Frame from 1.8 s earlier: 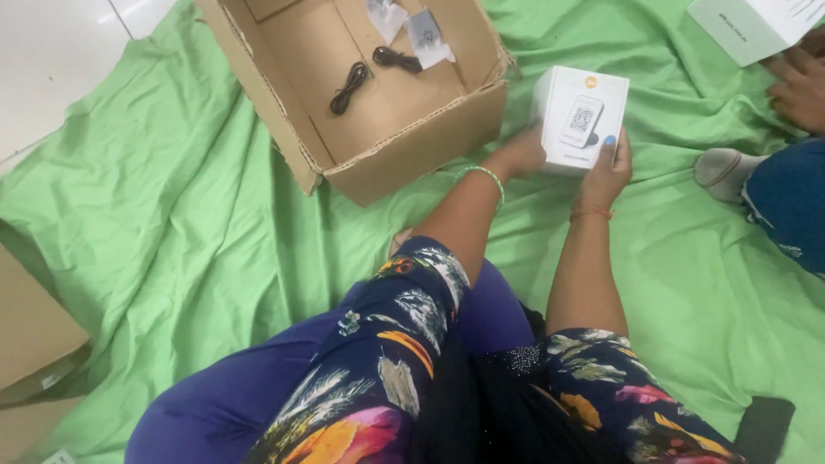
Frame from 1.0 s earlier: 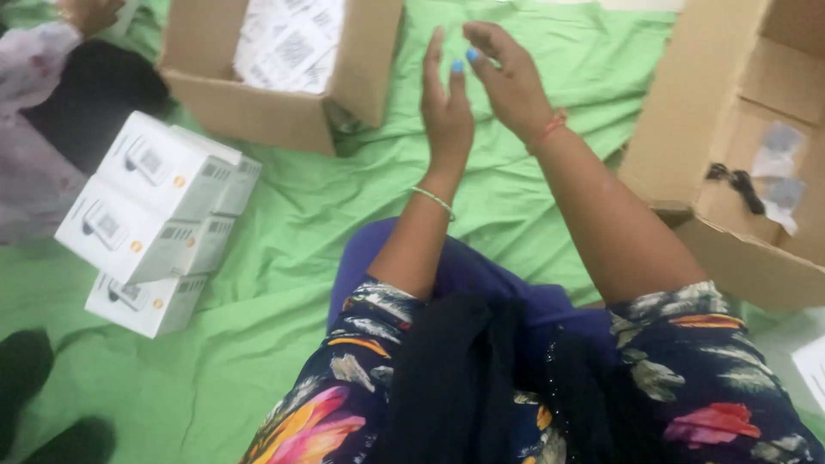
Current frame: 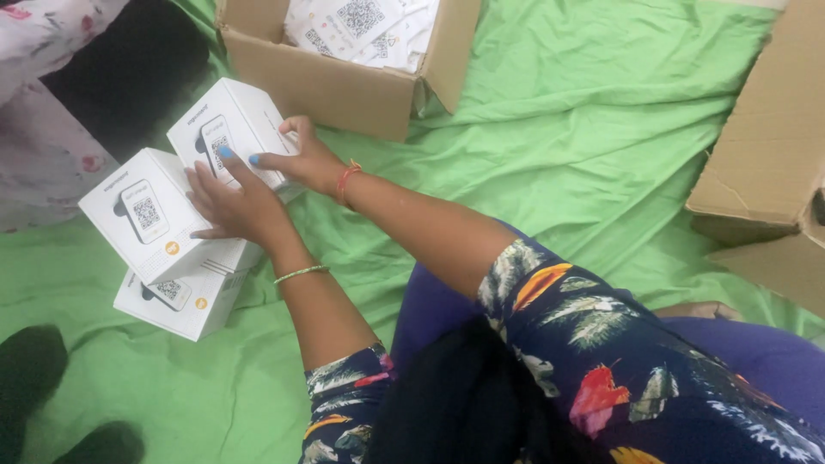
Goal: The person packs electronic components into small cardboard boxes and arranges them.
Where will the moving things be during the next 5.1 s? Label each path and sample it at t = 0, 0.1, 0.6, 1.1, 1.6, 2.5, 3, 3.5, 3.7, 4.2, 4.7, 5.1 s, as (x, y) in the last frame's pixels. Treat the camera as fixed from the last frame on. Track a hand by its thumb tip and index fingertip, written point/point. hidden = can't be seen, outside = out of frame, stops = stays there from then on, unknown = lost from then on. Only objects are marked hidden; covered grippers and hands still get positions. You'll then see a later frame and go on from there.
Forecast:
white product box with QR picture: (232, 135) (248, 128) (641, 69) (638, 98) (651, 97) (676, 114) (693, 111) (684, 100) (668, 100) (677, 98) (680, 95) (695, 130)
left hand: (231, 159)/(201, 170) (239, 149)/(187, 153) (568, 55)/(560, 21) (618, 150)/(628, 82) (602, 164)/(641, 100) (663, 112)/(671, 86) (673, 95)/(676, 44) (656, 95)/(683, 46) (663, 95)/(680, 51) (667, 97)/(685, 48) (654, 93)/(678, 42) (572, 110)/(611, 83)
right hand: (258, 161)/(283, 124) (286, 153)/(315, 92) (732, 107)/(691, 84) (644, 132)/(635, 126) (659, 133)/(643, 139) (661, 169)/(642, 161) (685, 160)/(668, 127) (662, 107)/(649, 91) (611, 90)/(626, 62) (626, 86)/(645, 70) (642, 107)/(644, 92) (735, 208)/(727, 178)

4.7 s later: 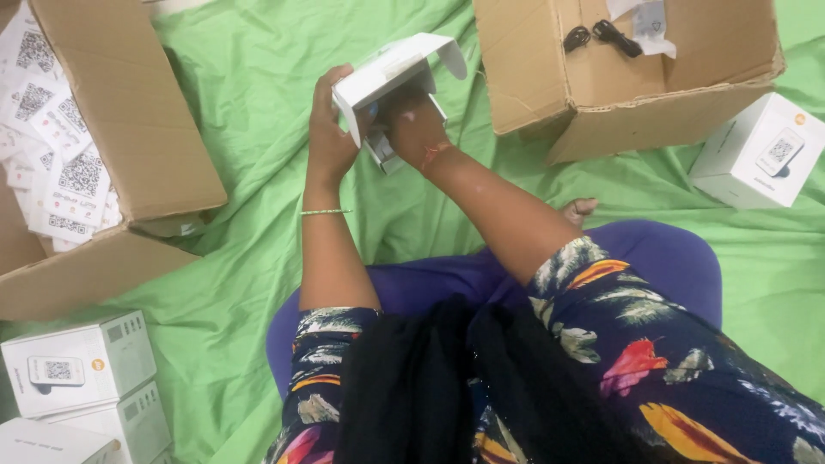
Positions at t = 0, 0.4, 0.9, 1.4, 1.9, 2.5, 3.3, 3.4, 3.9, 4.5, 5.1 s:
white product box with QR picture: (391, 101) (404, 128) (404, 128) (404, 128) (390, 131) (395, 123) (400, 121) (408, 119) (408, 112) (402, 103) (403, 107)
black cable and wrapped adapter: hidden (450, 163) (613, 21) (602, 70) stops
left hand: (367, 112)/(346, 70) (330, 153)/(344, 116) (592, 7)/(600, 17) (472, 60)/(454, 27) (400, 169)/(357, 143) (394, 155)/(363, 133) (385, 146)/(342, 106) (407, 173)/(343, 91) (413, 147)/(386, 97) (374, 145)/(384, 106) (369, 147)/(373, 115)
right hand: (387, 117)/(380, 106) (464, 175)/(430, 161) (593, 31)/(606, 4) (530, 22)/outside (436, 157)/(430, 113) (427, 133)/(433, 102) (453, 101)/(436, 104) (451, 109)/(442, 106) (444, 137)/(439, 148) (388, 126)/(390, 102) (483, 158)/(463, 164)

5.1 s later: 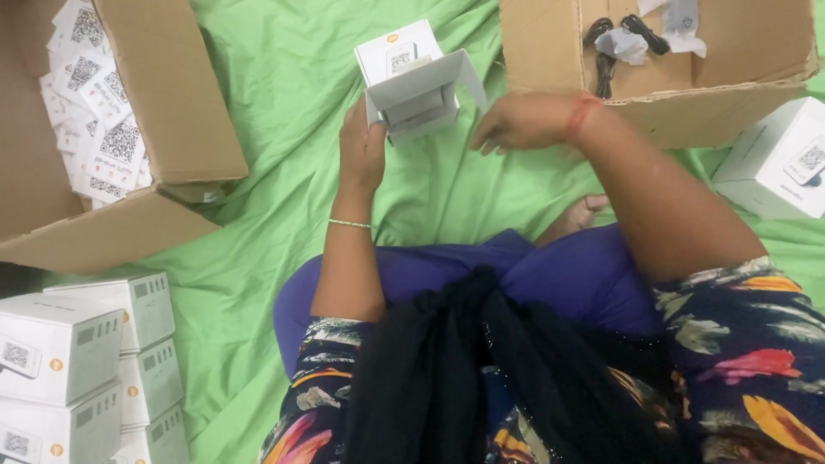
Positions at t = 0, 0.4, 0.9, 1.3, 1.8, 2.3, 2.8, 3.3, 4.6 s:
white product box with QR picture: (412, 84) (414, 95) (417, 98) (419, 94) (412, 89) (409, 90) (406, 102) (415, 96) outside
left hand: (377, 125)/(382, 94) (411, 177)/(397, 116) (383, 118)/(363, 84) (377, 111)/(366, 88) (367, 94)/(361, 85) (365, 99)/(361, 87) (371, 110)/(335, 71) (409, 138)/(383, 89) (720, 80)/(743, 32)
right hand: (489, 143)/(469, 149) (463, 130)/(449, 76) (453, 95)/(453, 67) (460, 109)/(449, 53) (449, 99)/(442, 45) (452, 102)/(439, 48) (450, 127)/(437, 79) (440, 126)/(435, 88) (740, 80)/(776, 24)

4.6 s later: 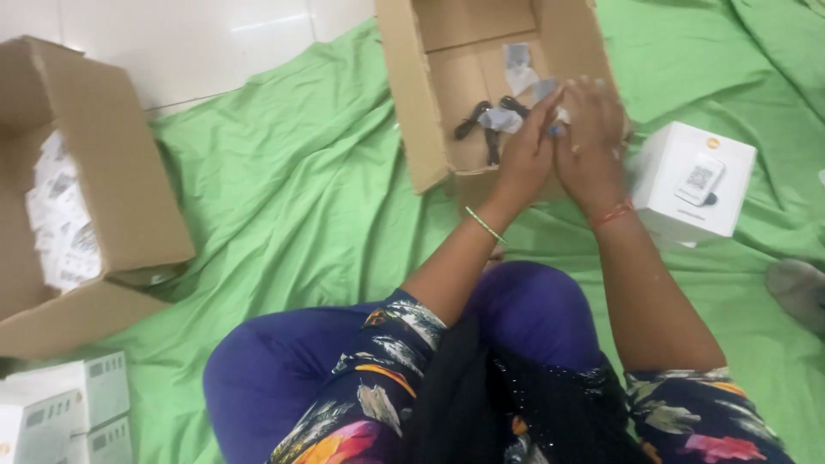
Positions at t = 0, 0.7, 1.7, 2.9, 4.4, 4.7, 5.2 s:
white product box with QR picture: (39, 425) (39, 425) outside (301, 183) (297, 190) (309, 185) (320, 180)
left hand: (553, 129)/(560, 93) (52, 317)/(9, 307) (105, 358)/outside (339, 249)/(323, 196) (295, 210)/(279, 177) (310, 201)/(291, 183) (325, 202)/(298, 182)
right hand: (563, 129)/(570, 88) (59, 325)/(12, 298) (62, 358)/(90, 325) (338, 185)/(344, 191) (334, 225)/(312, 209) (347, 211)/(347, 205) (312, 193)/(313, 170)

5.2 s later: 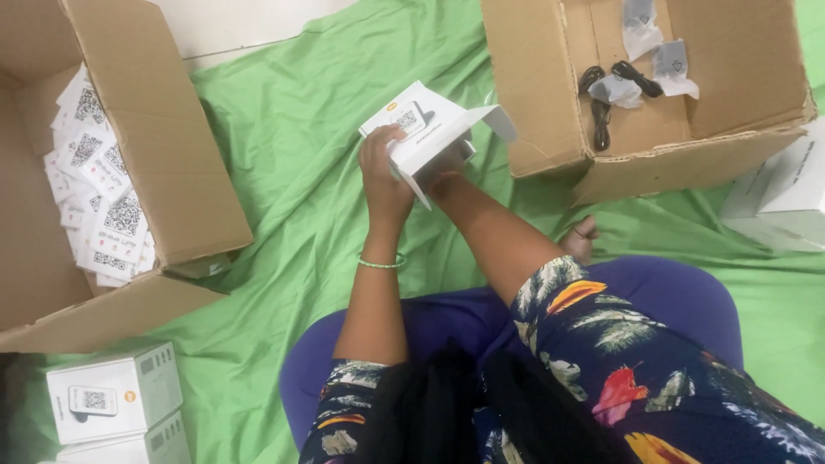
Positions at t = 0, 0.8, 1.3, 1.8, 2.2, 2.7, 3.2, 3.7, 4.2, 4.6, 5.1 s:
white product box with QR picture: (419, 135) (429, 145) (440, 150) (440, 150) (426, 166) (432, 165) (426, 163) (430, 163) (431, 160) (431, 163) (439, 172)
black cable and wrapped adapter: hidden (455, 189) (520, 73) (617, 71) stops
left hand: (429, 162)/(401, 137) (418, 167)/(398, 126) (523, 119)/(513, 83) (501, 153)/(483, 106) (440, 233)/(414, 185) (384, 182)/(386, 172) (386, 176)/(382, 167) (388, 177)/(386, 167) (394, 182)/(386, 166) (414, 179)/(406, 177) (384, 167)/(380, 161)
right hand: (393, 152)/(394, 125) (463, 207)/(445, 177) (537, 76)/(534, 66) (567, 43)/outside (468, 196)/(451, 145) (473, 116)/(488, 146) (472, 124)/(476, 153) (473, 125)/(470, 97) (474, 139)/(464, 95) (476, 144)/(470, 142) (465, 126)/(454, 128)

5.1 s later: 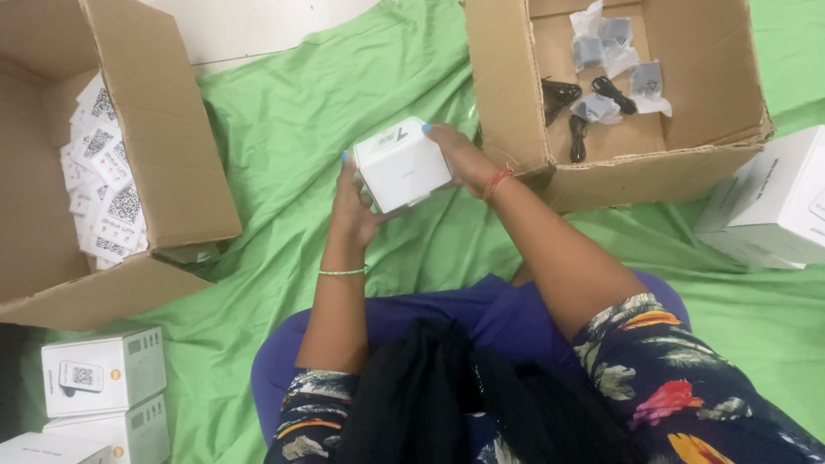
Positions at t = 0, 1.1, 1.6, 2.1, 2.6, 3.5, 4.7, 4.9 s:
white product box with QR picture: (401, 165) outside outside stops
white product box with QR picture: (103, 371) (103, 371) (103, 371) (103, 371) (142, 383) (332, 232) (428, 188) (432, 194)
left hand: (354, 162)/(353, 160) (792, 192)/(786, 163) (429, 164)/(426, 140) (96, 422)/(49, 444) (143, 419)/(99, 456) (290, 310)/(241, 302) (406, 237)/(423, 205) (453, 262)/(432, 205)
right hand: (429, 128)/(422, 131) outside (449, 191)/(436, 156) (149, 392)/(122, 362) (165, 431)/(161, 376) (388, 271)/(387, 222) (475, 213)/(474, 212) (492, 197)/(475, 197)

